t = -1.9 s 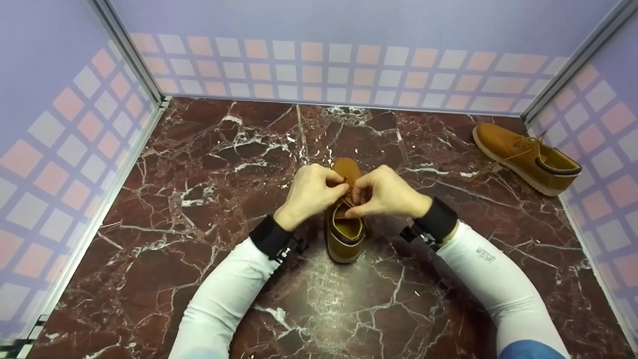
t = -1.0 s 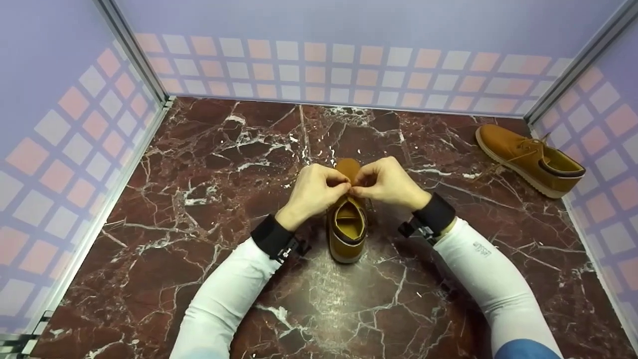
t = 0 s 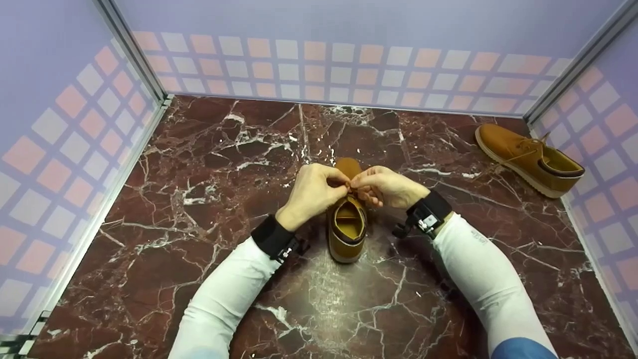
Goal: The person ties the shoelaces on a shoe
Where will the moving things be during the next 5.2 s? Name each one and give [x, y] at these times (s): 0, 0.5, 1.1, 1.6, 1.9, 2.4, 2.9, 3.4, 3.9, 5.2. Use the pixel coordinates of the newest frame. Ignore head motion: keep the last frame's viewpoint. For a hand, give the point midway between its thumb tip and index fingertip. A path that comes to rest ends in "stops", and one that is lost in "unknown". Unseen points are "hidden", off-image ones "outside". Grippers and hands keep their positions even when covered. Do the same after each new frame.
tan lace-up shoe: [347, 212] [347, 212] [347, 212] [347, 212] [347, 212] [347, 212] [348, 209] [348, 209] [347, 209] [318, 165]
left hand: [345, 181] [347, 181] [345, 184] [345, 184] [347, 177] [343, 180] [327, 189] [327, 182] [328, 185] [300, 132]
right hand: [348, 184] [350, 188] [350, 188] [352, 180] [352, 180] [362, 182] [370, 189] [368, 185] [367, 192] [331, 143]

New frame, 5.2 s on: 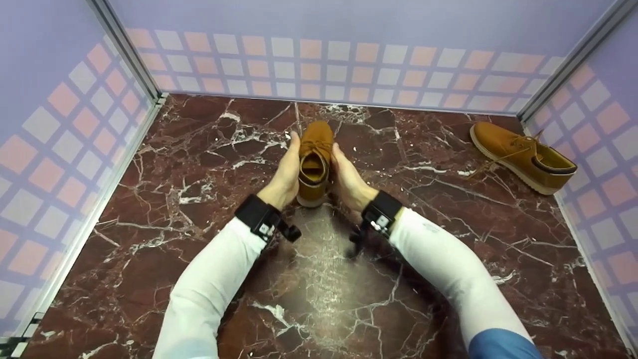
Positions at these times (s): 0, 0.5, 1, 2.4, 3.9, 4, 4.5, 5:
tan lace-up shoe: [315, 164] [309, 150] stops
tan lace-up shoe: [522, 158] [522, 158] [522, 158] [522, 158] [517, 154] [518, 153] [516, 155] [504, 148]
left hand: [296, 130] [289, 119] [293, 120] [351, 198] [369, 199] [369, 199] [371, 195] [376, 187]
right hand: [328, 141] [316, 131] [316, 131] [410, 130] [533, 159] [533, 160] [532, 166] [516, 161]

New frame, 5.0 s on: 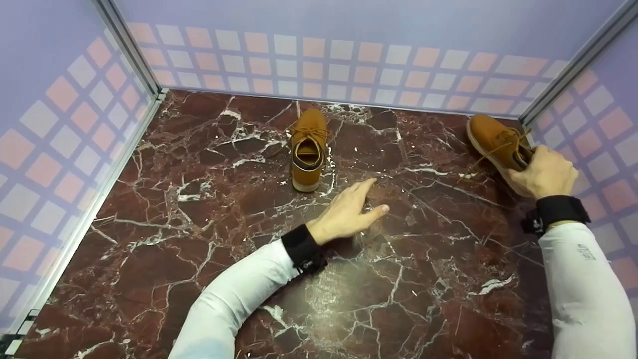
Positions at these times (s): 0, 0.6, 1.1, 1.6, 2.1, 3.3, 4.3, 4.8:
tan lace-up shoe: [506, 152] [463, 150] [415, 156] [383, 178] [379, 192] [378, 194] stops
left hand: [377, 188] [386, 187] [384, 176] [372, 171] [366, 174] [359, 182] [352, 138] [349, 119]
right hand: [518, 164] [477, 160] [431, 168] [388, 192] [366, 208] [389, 184] [425, 149] [453, 128]

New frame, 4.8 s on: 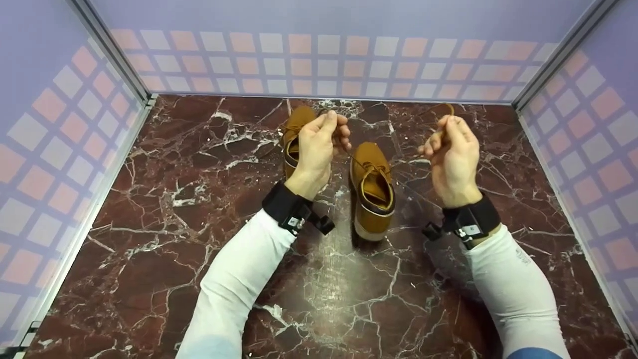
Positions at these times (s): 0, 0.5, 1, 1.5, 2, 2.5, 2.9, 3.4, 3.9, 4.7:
left hand: [337, 115] [352, 131] [377, 149] [382, 175] [382, 173] [382, 169] [382, 165] stops
right hand: [442, 118] [421, 130] [412, 131] [398, 131] [372, 127] [385, 145] [395, 170] [409, 150] [398, 159] [379, 199]

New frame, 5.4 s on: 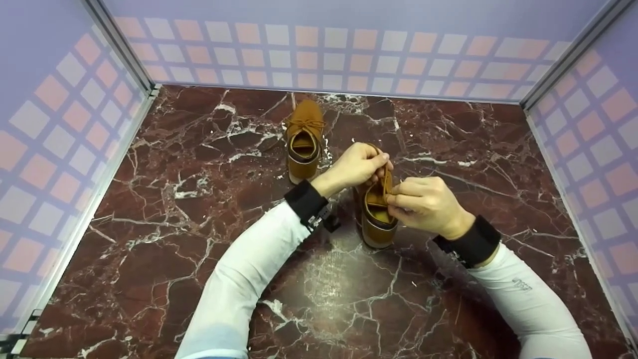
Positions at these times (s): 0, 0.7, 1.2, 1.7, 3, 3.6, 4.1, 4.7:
left hand: [385, 159] [385, 160] [385, 161] [383, 160] [376, 152] [333, 128] [341, 164] [345, 151]
right hand: [385, 198] [383, 196] [386, 191] [393, 171] [406, 140] [444, 121] [443, 152] [422, 157]

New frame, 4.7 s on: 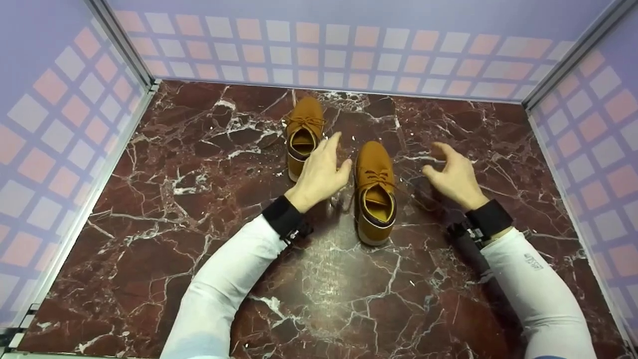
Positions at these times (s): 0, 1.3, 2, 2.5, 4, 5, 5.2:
left hand: [345, 149] [360, 180] [369, 169] [372, 162] stops
right hand: [422, 156] [396, 192] [395, 193] [395, 194] [400, 158] [352, 144] [350, 147]

